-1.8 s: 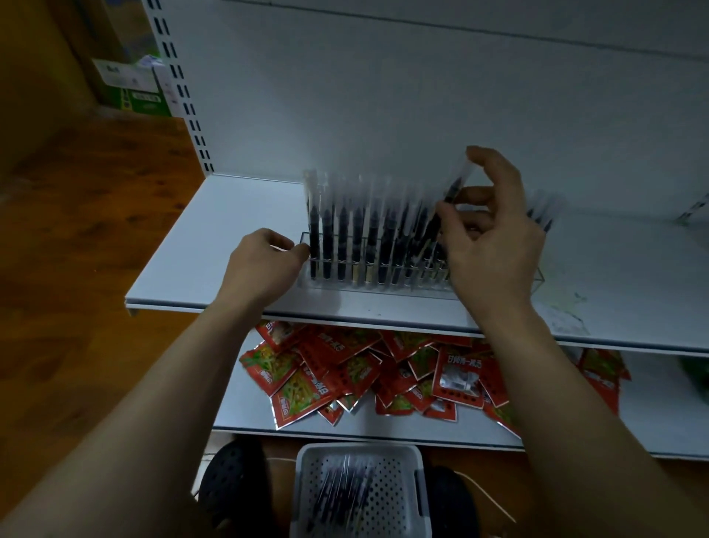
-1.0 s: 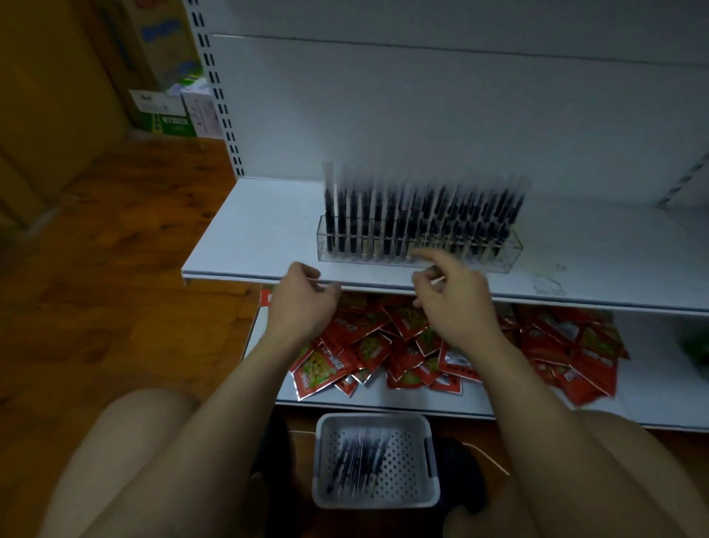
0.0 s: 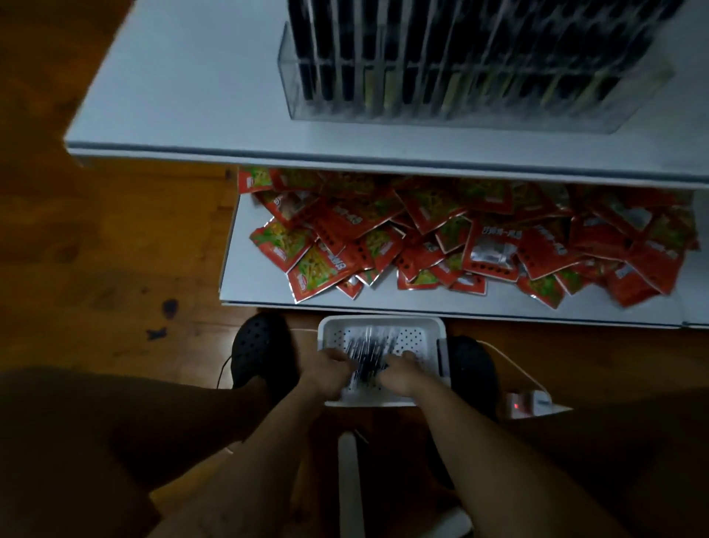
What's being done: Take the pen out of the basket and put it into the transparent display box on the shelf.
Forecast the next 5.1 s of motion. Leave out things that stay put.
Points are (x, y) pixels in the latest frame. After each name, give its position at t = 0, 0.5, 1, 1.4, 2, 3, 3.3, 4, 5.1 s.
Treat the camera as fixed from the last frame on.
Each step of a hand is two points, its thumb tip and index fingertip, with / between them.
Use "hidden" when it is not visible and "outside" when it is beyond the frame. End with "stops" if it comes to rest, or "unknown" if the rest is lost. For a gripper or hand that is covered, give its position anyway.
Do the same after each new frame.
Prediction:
black pen with clear cap: hidden hidden (379, 357) (380, 310) outside hidden hidden hidden hidden
left hand: (355, 366)/(354, 370) (347, 350)/(349, 352) (358, 333)/(356, 336) (363, 285)/(351, 281) (276, 25)/(252, 13) (289, 45)/(279, 10) (287, 48)/(278, 10) (344, 238)/(343, 223) (340, 368)/(344, 367)
right hand: (382, 375)/(388, 352) (369, 369)/(384, 364) (378, 361)/(382, 350) (378, 289)/(375, 294) outside outside outside (415, 276)/(406, 249) (354, 387)/(359, 359)

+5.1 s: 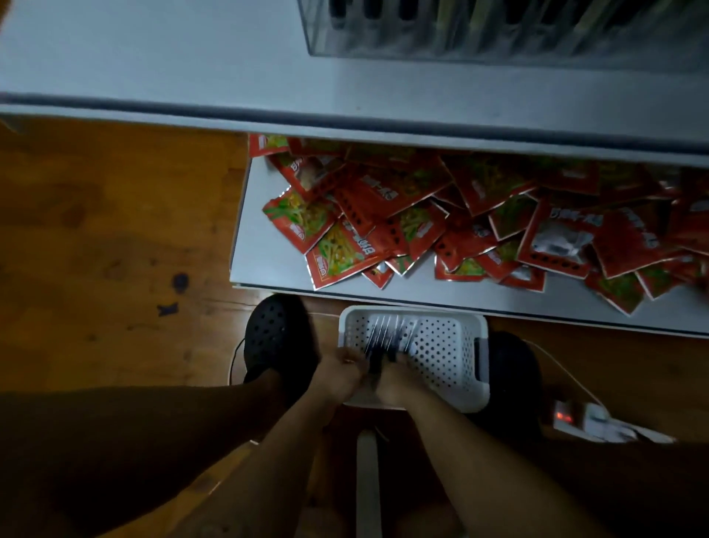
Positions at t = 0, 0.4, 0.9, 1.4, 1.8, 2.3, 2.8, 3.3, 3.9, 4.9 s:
black pen with clear cap: hidden (399, 355) (422, 355) hidden hidden hidden hidden hidden hidden hidden
black pen with clear cap: hidden hidden hidden hidden hidden hidden hidden hidden (402, 350) (417, 355)
left hand: (364, 368)/(368, 368) (353, 357)/(360, 354) (394, 331)/(386, 336) unknown
right hand: (377, 385)/(384, 351) (391, 373)/(384, 376) (406, 350)/(411, 359) unknown

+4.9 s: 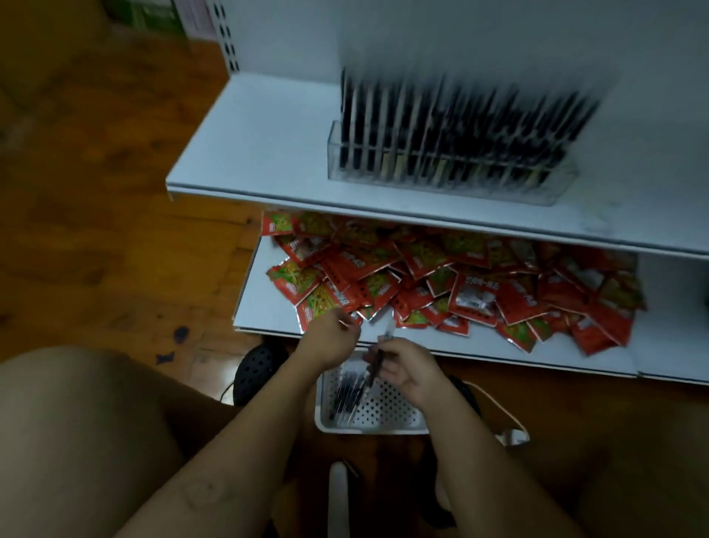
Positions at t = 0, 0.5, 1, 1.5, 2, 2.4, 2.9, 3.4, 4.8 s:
black pen with clear cap: (379, 356) (479, 205) (550, 80) (535, 118) hidden hidden hidden hidden hidden
left hand: (360, 324)/(356, 326) (388, 184)/(386, 187) (327, 114)/(312, 94) (337, 133)/(326, 111) (350, 227)/(352, 225) (326, 347)/(320, 339) (348, 368)/(346, 368) (323, 388)/(330, 387) (345, 132)/(325, 101)
right hand: (374, 348)/(374, 345) (477, 192)/(522, 117) (544, 67)/(599, 3) (537, 114)/(558, 48) (435, 239)/(429, 225) (386, 367)/(387, 363) (367, 417)/(366, 401) (354, 396)/(361, 397) (584, 66)/(631, 12)

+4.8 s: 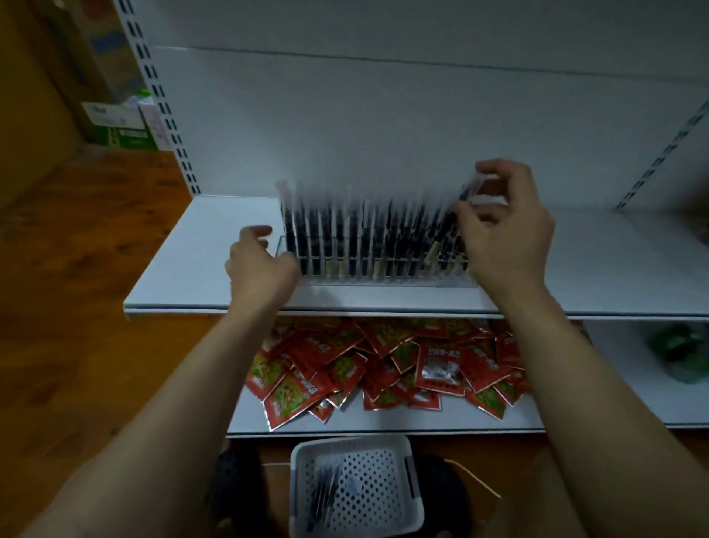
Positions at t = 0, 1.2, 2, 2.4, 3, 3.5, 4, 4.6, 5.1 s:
black pen with clear cap: hidden hidden hidden hidden (342, 482) (362, 399) (476, 216) (456, 227) hidden
left hand: (288, 250)/(270, 226) (333, 321)/(325, 312) (304, 475)/(295, 465) (300, 490)/(298, 493) (322, 459)/(319, 461) (339, 365)/(335, 363) (273, 250)/(270, 238) (277, 247)/(281, 233) (294, 298)/(284, 277)
right hand: (459, 199)/(480, 165) (404, 320)/(398, 306) (347, 487)/(347, 471) (318, 511)/(327, 487) (341, 474)/(334, 468) (363, 372)/(368, 381) (482, 193)/(505, 157) (465, 214)/(468, 184) (435, 294)/(454, 223)

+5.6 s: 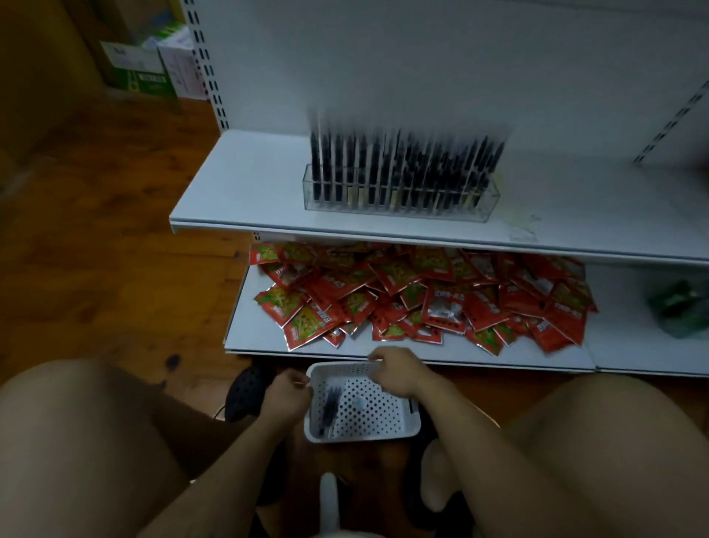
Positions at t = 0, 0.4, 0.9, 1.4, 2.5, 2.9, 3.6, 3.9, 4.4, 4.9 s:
black pen with clear cap: hidden hidden hidden (344, 402) (509, 133) (488, 139) hidden hidden hidden hidden
left hand: (314, 387)/(311, 385) (322, 388)/(316, 382) (309, 400)/(311, 405) (320, 387)/(321, 393) (312, 169)/(297, 158) (306, 170)/(302, 155) (318, 236)/(304, 215) (312, 327)/(310, 316) (320, 380)/(317, 378) (312, 384)/(312, 383)
right hand: (368, 373)/(368, 356) (346, 419)/(346, 409) (318, 409)/(318, 418) (337, 403)/(341, 404) (505, 143)/(556, 67) (490, 142)/(508, 90) (441, 222)/(448, 179) (366, 330)/(359, 318) (356, 414)/(357, 399) (337, 415)/(342, 401)

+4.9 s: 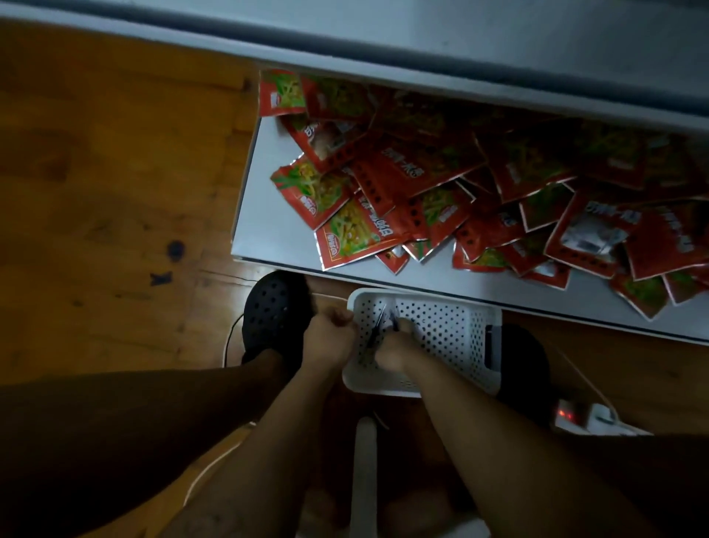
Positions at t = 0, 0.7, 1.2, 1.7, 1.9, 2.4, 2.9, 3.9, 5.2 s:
black pen with clear cap: (394, 329) (457, 337) hidden hidden hidden hidden hidden hidden hidden
left hand: (354, 324)/(355, 321) (429, 282)/(422, 267) unknown
right hand: (384, 353)/(391, 328) (454, 349)/(463, 249) unknown

